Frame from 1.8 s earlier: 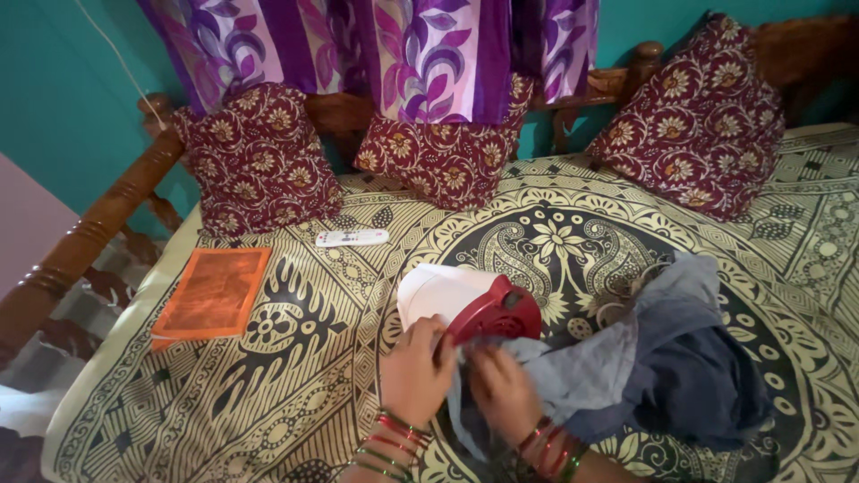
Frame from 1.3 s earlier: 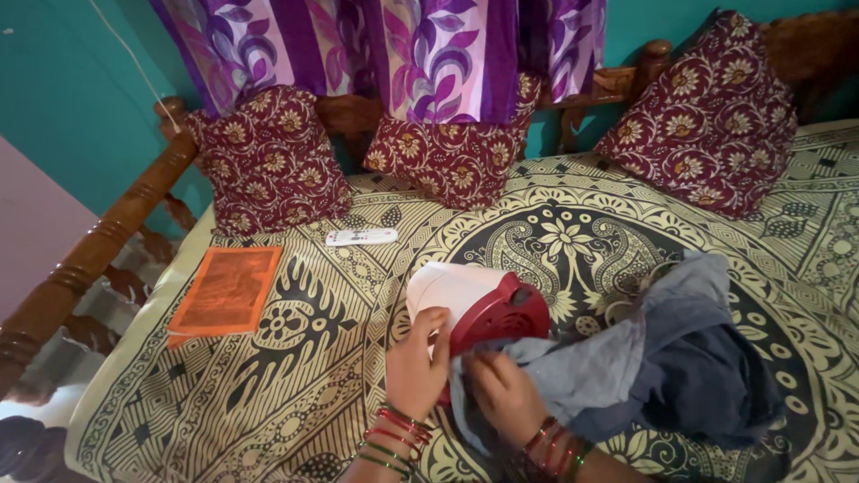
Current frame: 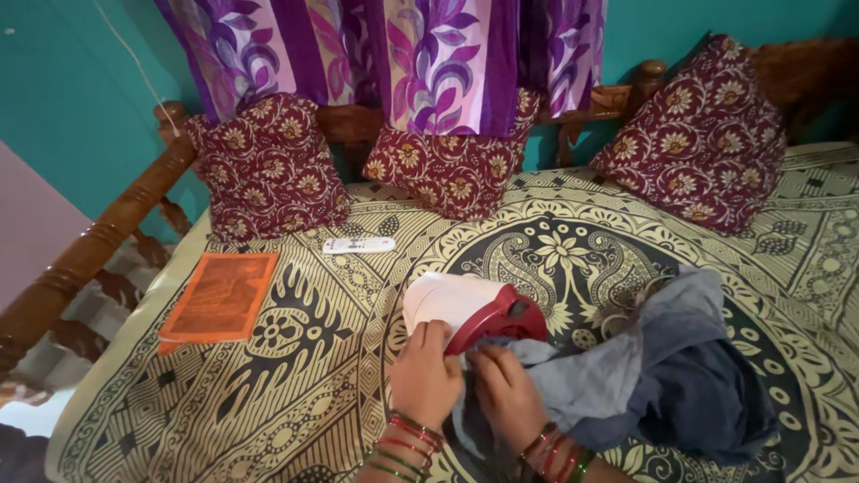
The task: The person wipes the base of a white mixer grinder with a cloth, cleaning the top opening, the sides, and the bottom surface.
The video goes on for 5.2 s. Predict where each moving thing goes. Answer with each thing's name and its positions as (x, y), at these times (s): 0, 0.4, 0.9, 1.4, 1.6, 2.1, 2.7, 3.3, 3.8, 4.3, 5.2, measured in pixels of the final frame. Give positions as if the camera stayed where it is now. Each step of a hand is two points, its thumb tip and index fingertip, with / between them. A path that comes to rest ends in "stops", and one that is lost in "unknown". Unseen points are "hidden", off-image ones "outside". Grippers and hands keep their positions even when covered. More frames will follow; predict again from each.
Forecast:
white and maroon mixer grinder base: (474, 318) (474, 319) (473, 319) (471, 324) (474, 327) (467, 335) stops
left hand: (451, 355)/(445, 333) (462, 359)/(447, 333) (471, 342)/(449, 331) (465, 357)/(462, 313) (469, 348)/(466, 309) (465, 338)/(453, 320) (460, 345)/(453, 321) (465, 340)/(454, 325) (469, 339)/(455, 324) (468, 336)/(458, 326) (468, 339)/(455, 317)
right hand: (481, 384)/(475, 358) (477, 396)/(470, 377) (510, 359)/(506, 339) (527, 333)/(532, 315) (553, 313)/(558, 306) (530, 323)/(532, 315) (531, 323)/(532, 314) (528, 325)/(530, 313) (530, 325)/(533, 316) (529, 326)/(534, 316) (525, 333)/(529, 316)

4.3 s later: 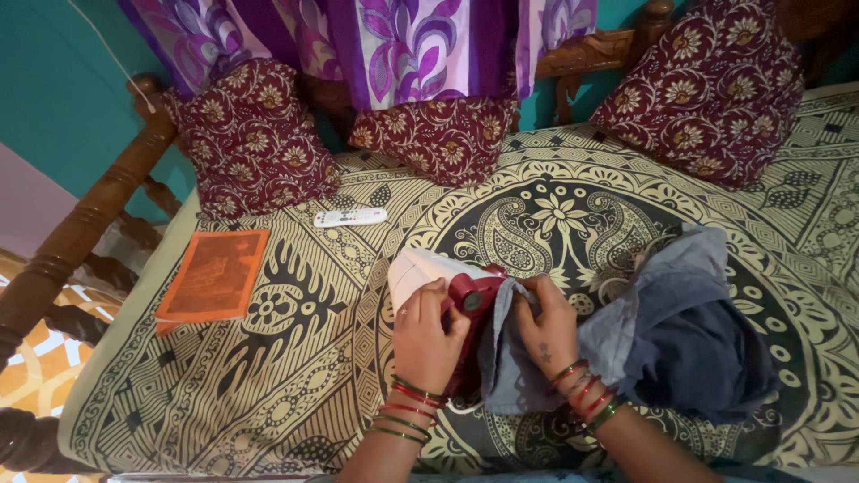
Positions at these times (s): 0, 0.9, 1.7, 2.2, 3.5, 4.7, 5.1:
left hand: (454, 309)/(443, 299) (454, 311)/(440, 290) (451, 304)/(442, 294) (461, 307)/(450, 295) (459, 311)/(449, 296) (417, 292)/(428, 297) (443, 293)/(436, 292)
right hand: (519, 295)/(524, 284) (515, 302)/(518, 285) (495, 319)/(492, 290) (513, 329)/(515, 298) (531, 325)/(537, 291) (467, 381)/(456, 361) (538, 313)/(545, 294)

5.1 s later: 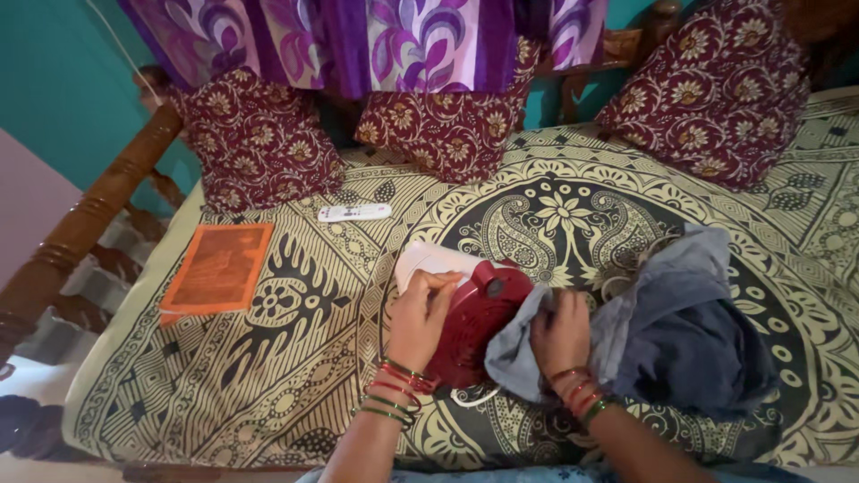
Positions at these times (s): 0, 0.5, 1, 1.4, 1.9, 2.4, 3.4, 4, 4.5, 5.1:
blue-grey cloth: (640, 329) (638, 330) (638, 337) (648, 328) (651, 328) stops
left hand: (450, 286)/(443, 285) (462, 296)/(455, 285) stops
right hand: (543, 309)/(550, 290) (524, 326)/(534, 323) (467, 406)/(470, 396) (527, 319)/(541, 315) (535, 336)/(538, 316) (542, 333)/(540, 304) (539, 333)/(538, 308) (540, 334)/(538, 307) (552, 296)/(552, 279) (533, 325)/(542, 289)

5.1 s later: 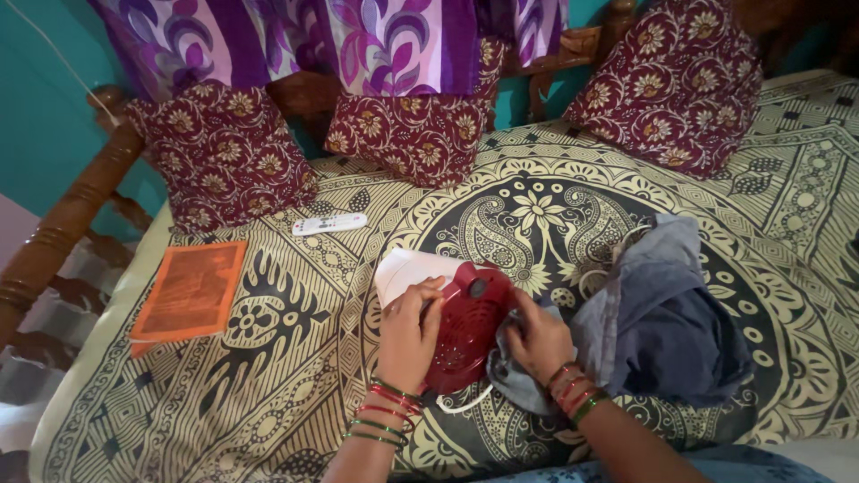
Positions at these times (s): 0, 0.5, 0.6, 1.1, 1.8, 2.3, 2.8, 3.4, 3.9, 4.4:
left hand: (439, 300)/(434, 297) (437, 301)/(434, 298) (438, 299)/(434, 296) (438, 302)/(432, 299) (439, 298)/(436, 293) (427, 378)/(409, 292) (439, 366)/(425, 286) (441, 344)/(428, 283) (441, 350)/(428, 282) (433, 363)/(426, 284)
right hand: (512, 327)/(517, 290) (512, 327)/(517, 293) (513, 327)/(516, 291) (516, 300)/(519, 280) (529, 328)/(522, 312) (517, 313)/(518, 283) stops

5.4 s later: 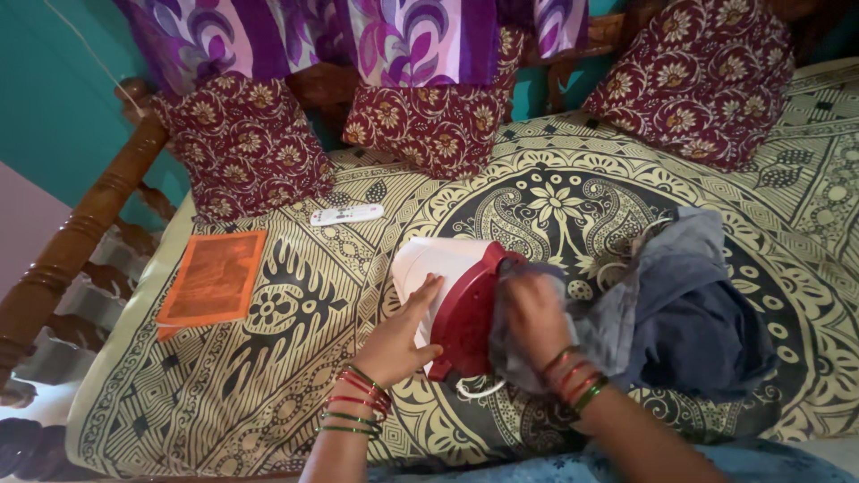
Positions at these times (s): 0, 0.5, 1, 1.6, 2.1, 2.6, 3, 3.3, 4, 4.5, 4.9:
left hand: (438, 353)/(437, 277) (437, 354)/(436, 277) (463, 312)/(446, 289) (489, 292)/(483, 246) (445, 307)/(441, 264) (444, 305)/(441, 273) (447, 312)/(436, 268) stops
right hand: (511, 304)/(508, 281) (510, 305)/(509, 274) (505, 325)/(494, 294) (501, 353)/(482, 324) (517, 301)/(508, 269) (532, 306)/(526, 272) (511, 316)/(491, 288) (514, 314)/(497, 284) (516, 318)/(487, 290) (516, 316)/(497, 286) (507, 313)/(501, 277)

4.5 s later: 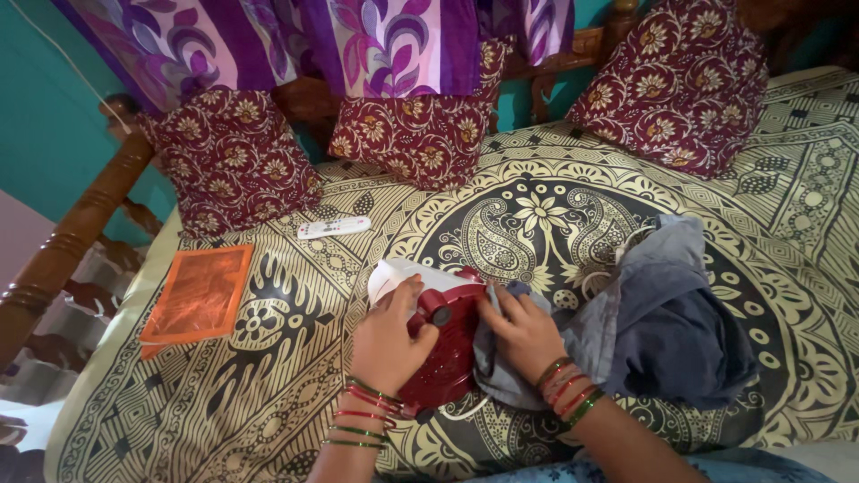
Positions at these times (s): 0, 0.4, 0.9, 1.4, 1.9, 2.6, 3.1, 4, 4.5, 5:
white and maroon mixer grinder base: (431, 329) (430, 326) (424, 333) (415, 336) (419, 333) (420, 333) (419, 334) (418, 334) (448, 318) (445, 317)
blue-grey cloth: (624, 322) (624, 319) (623, 323) (619, 328) (619, 329) (619, 326) (619, 328) (619, 327) (673, 290) (655, 315)
left hand: (428, 324)/(418, 281) (425, 326)/(418, 282) (428, 313)/(412, 298) (414, 315)/(398, 314) (386, 295)/(386, 293) (439, 327)/(418, 299) (445, 331)/(420, 303) (441, 324)/(417, 318) (361, 289)/(370, 294) (381, 298)/(411, 314)
right hand: (502, 327)/(481, 298) (492, 324)/(484, 289) (489, 319)/(481, 283) (480, 326)/(468, 291) (488, 319)/(477, 284) (485, 322)/(474, 283) (485, 322)/(474, 284) (487, 319)/(476, 284) (677, 233)/(691, 190) (518, 311)/(513, 266)

